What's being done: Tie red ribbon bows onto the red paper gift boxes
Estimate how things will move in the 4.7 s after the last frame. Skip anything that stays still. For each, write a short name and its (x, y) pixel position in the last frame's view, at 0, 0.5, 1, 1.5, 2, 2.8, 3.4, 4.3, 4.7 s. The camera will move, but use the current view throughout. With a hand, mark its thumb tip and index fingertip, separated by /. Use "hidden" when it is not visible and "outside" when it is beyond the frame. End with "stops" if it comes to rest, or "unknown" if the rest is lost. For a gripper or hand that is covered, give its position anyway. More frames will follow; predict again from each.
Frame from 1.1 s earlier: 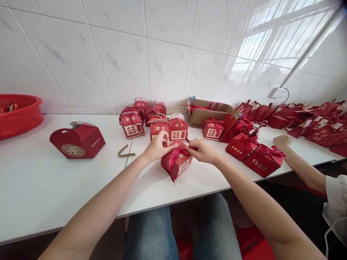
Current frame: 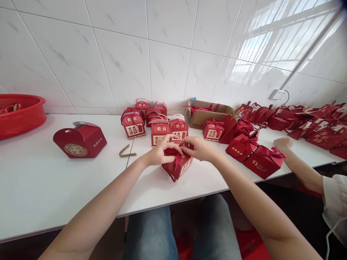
red gift box with double-happiness label and cord handle: (178, 164) (186, 164) (187, 165) (187, 164) (185, 164) (184, 163) (186, 162) (198, 161) (223, 165)
red satin ribbon bow: (179, 152) (188, 151) (187, 155) (188, 153) (187, 153) (187, 152) (188, 152) (200, 151) (226, 155)
left hand: (173, 157)/(179, 156) (175, 157)/(172, 155) (176, 162)/(173, 160) (175, 167)/(171, 165) (173, 167)/(167, 165) (175, 143)/(163, 153) (174, 166)/(167, 166) (185, 181)/(188, 176) (186, 181)/(191, 171)
right hand: (183, 148)/(180, 150) (189, 145)/(191, 149) (179, 147)/(185, 148) (182, 142)/(186, 145) (181, 141)/(186, 145) (204, 135)/(206, 143) (199, 167)/(202, 175) (191, 174)/(213, 155) (218, 175)/(239, 162)

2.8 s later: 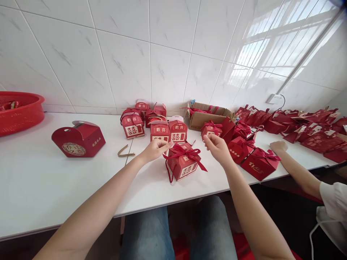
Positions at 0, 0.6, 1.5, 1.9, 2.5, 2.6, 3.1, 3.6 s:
red gift box with double-happiness label and cord handle: (183, 163) (185, 163) (197, 162) (221, 167) (235, 149) (235, 147) (235, 142) (235, 142)
red satin ribbon bow: (185, 153) (187, 153) (199, 152) (224, 157) (238, 140) (239, 139) (238, 134) (238, 134)
left hand: (175, 144)/(162, 154) (173, 166)/(166, 166) (184, 182)/(186, 177) (185, 181)/(189, 172) (184, 180)/(189, 171) (184, 181)/(189, 171) (184, 176)/(187, 170) (164, 165)/(164, 163)
right hand: (203, 136)/(205, 145) (197, 168)/(200, 176) (190, 175)/(211, 157) (216, 177)/(237, 163) (232, 155)/(246, 148) (231, 154)/(246, 147) (229, 160)/(235, 155) (226, 159)/(231, 154)

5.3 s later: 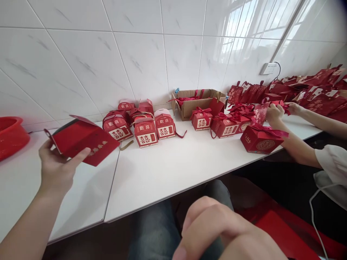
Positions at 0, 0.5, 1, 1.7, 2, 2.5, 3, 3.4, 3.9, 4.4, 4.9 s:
red gift box with round gold emblem: (87, 142) (167, 150) (166, 148) (164, 147) (163, 147) (161, 147) (161, 147) (162, 148) (164, 147) (162, 149) (165, 151)
long red satin ribbon: hidden hidden hidden hidden hidden (182, 101) (185, 79) (194, 124) (200, 146) (191, 143) (187, 141)
left hand: (94, 152)/(57, 137) (165, 157)/(153, 137) (167, 157)/(154, 136) (166, 156)/(153, 137) (165, 157)/(153, 138) (164, 158)/(153, 137) (165, 158)/(154, 138) (165, 157)/(154, 137) (165, 156)/(154, 137) (160, 149)/(152, 131) (166, 146)/(170, 147)

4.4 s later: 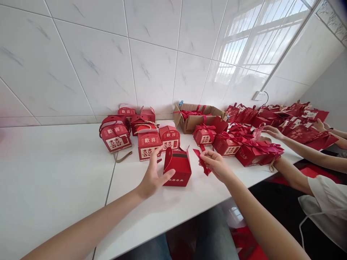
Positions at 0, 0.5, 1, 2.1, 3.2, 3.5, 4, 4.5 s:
red gift box with round gold emblem: (177, 168) (176, 169) (177, 171) (176, 173) (180, 175) (179, 176) stops
long red satin ribbon: (203, 162) (202, 162) (202, 162) (195, 165) (187, 156) (190, 161) (184, 156) (181, 153)
left hand: (173, 168)/(164, 146) (179, 165)/(181, 165) (180, 167)/(186, 161) (184, 159)/(183, 163) (179, 158)/(181, 148) (178, 159)/(177, 151) (181, 155)/(177, 151) (185, 156)/(180, 156)
right hand: (201, 154)/(202, 158) (199, 161)/(202, 162) (197, 161)/(201, 163) (189, 161)/(193, 162) (183, 151)/(187, 158) (185, 156)/(189, 162) (184, 156)/(187, 161) (181, 156)/(181, 161)

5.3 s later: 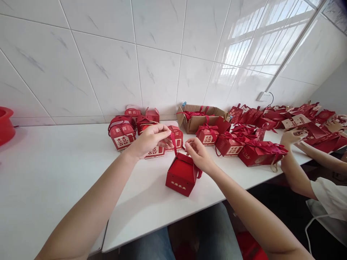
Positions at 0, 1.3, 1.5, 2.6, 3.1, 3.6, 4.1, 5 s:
red gift box with round gold emblem: (182, 176) (182, 175) (184, 177) (188, 181) stops
long red satin ribbon: (175, 146) (180, 150) (184, 152) (189, 156) (190, 130) (194, 124) (202, 130) (193, 133)
left hand: (175, 133)/(170, 138) (150, 116)/(149, 111) (173, 109)/(167, 102) (183, 80)/(173, 77) (203, 87)/(199, 87) (205, 100)/(204, 92) (203, 138)/(201, 144) (205, 119)/(206, 122)
right hand: (186, 143)/(187, 146) (214, 134)/(209, 134) (208, 120)/(201, 122) (207, 115)/(200, 117) (196, 110)/(190, 114) (197, 100)/(187, 110) (196, 110)/(193, 115) (202, 128)/(191, 135)

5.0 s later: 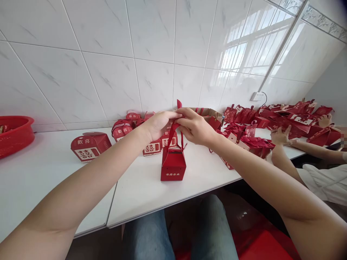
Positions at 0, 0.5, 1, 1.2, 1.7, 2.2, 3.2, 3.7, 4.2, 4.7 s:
long red satin ribbon: (175, 127) (176, 126) (174, 145) (177, 147) (175, 149) (176, 150) (176, 152) stops
left hand: (184, 116)/(184, 118) (175, 116)/(178, 117) (154, 135)/(155, 137) (150, 140)/(155, 140) (164, 152)/(165, 147) (171, 159)/(165, 150) (150, 140)/(143, 146) (161, 143)/(147, 143) (178, 160)/(166, 152) (178, 160)/(164, 152)
right hand: (182, 123)/(175, 129) (188, 120)/(182, 125) (207, 140)/(205, 143) (209, 146)/(207, 150) (196, 150)/(197, 154) (184, 151)/(186, 152) (197, 144)/(206, 148) (203, 139)/(212, 143) stops

